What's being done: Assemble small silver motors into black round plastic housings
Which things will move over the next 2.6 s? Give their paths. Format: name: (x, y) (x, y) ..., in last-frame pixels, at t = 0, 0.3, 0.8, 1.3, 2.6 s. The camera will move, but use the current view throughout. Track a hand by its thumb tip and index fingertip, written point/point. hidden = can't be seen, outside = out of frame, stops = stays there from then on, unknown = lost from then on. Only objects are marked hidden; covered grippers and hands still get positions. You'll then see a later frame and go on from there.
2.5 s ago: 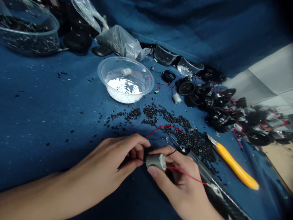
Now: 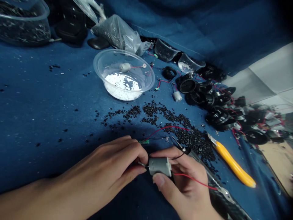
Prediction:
small silver motor with red and black wires: (160, 167) (158, 167) (152, 174) (153, 174) (149, 174)
tiny white plastic gear: (142, 164) (142, 166) (137, 168) hidden hidden
left hand: (140, 163)/(142, 171) (135, 162)/(154, 146) (133, 166)/(153, 157) (135, 168)/(154, 151) (130, 166)/(152, 146)
right hand: (153, 175)/(152, 163) (151, 176)/(151, 165) (147, 180)/(147, 169) (148, 182)/(147, 169) (141, 182)/(143, 167)

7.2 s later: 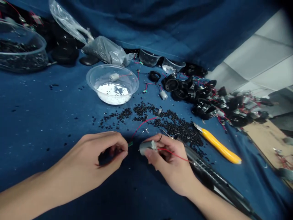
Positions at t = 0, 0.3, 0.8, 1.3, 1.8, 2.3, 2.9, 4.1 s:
small silver motor with red and black wires: (147, 147) (142, 156) (134, 165) (135, 163) (136, 163) (142, 158) (140, 160) (134, 165)
left hand: (123, 150)/(122, 157) (122, 162)/(132, 156) (125, 168)/(139, 149) (122, 167)/(142, 148) (122, 164)/(138, 152) (124, 161)/(133, 157) (126, 162)/(132, 157) (117, 166)/(132, 159)
right hand: (144, 149)/(144, 150) (137, 161)/(139, 160) (129, 177)/(133, 168) (129, 173)/(132, 164) (131, 171)/(134, 165) (136, 167)/(139, 161) (135, 168)/(136, 161) (128, 178)/(132, 167)

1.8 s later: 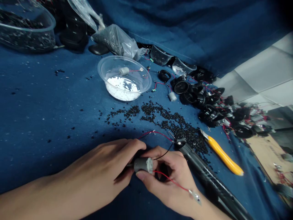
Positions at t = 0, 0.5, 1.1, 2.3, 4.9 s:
small silver motor with red and black wires: (143, 165) (150, 161) (149, 163) (141, 167) (141, 170)
left hand: (127, 164)/(147, 154) (130, 161)/(141, 158) (133, 163)/(141, 159) (121, 165)/(138, 161) (126, 167)/(142, 146)
right hand: (138, 174)/(141, 167) (144, 170)/(147, 164) (143, 171)/(146, 163) (135, 181)/(138, 169) (132, 179)/(132, 171)

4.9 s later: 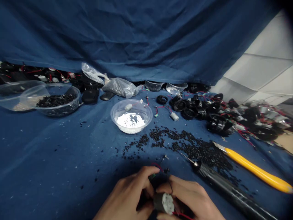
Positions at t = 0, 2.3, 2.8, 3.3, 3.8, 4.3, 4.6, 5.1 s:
small silver motor with red and black wires: (164, 202) hidden hidden (169, 188) (168, 187) (166, 188) (167, 186) (166, 184)

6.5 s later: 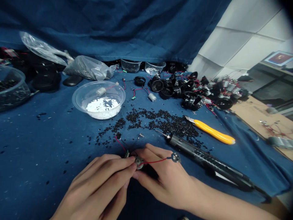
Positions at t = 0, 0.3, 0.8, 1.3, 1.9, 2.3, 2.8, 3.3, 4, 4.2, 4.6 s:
small silver motor with red and black wires: (139, 163) (139, 162) (139, 163) (139, 163) (137, 164) (138, 164) (139, 162) (149, 153) (142, 164) (141, 160) (142, 160)
tiny white plastic gear: hidden hidden hidden hidden hidden hidden hidden (143, 166) (134, 177) (133, 172) (134, 172)
left hand: (120, 173)/(138, 172) (119, 175)/(138, 174) (119, 181)/(137, 173) (120, 174)/(139, 171) (122, 175)/(136, 173) (124, 175)/(136, 176) (126, 176)/(137, 171) (125, 173)/(131, 174) (131, 177)/(134, 186) (128, 174)/(134, 183) (127, 172)/(133, 184)
right hand: (133, 172)/(133, 165) (132, 172)/(135, 168) (132, 169)/(138, 170) (133, 167)/(138, 170) (128, 168)/(137, 168) (129, 170)/(137, 168) (129, 168)/(137, 166) (147, 145)/(147, 160) (132, 172)/(136, 172) (135, 166)/(137, 168) (134, 167)/(138, 168)

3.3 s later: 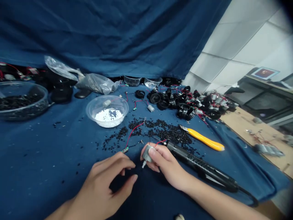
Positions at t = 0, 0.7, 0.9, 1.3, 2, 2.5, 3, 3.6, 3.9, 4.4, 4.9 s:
small silver motor with red and black wires: (148, 154) (143, 164) (143, 160) (143, 160) (142, 159) (142, 157) (140, 159) (139, 157) stops
tiny white plastic gear: (144, 164) (136, 175) (136, 170) (137, 170) hidden hidden hidden hidden hidden hidden hidden
left hand: (129, 172)/(134, 171) (134, 175)/(137, 182) (132, 172)/(137, 180) (131, 171)/(136, 180) (129, 170)/(142, 161) (125, 167)/(141, 162) (129, 168)/(141, 165) (131, 165)/(143, 163) (129, 166)/(141, 163) (131, 166)/(140, 163) (132, 167)/(140, 165)
right hand: (147, 147)/(147, 161) (136, 170)/(138, 172) (138, 164)/(139, 167) (137, 165)/(140, 168) (138, 162)/(144, 167) (138, 162)/(141, 166) (137, 163)/(140, 165) (136, 162)/(138, 163) stops

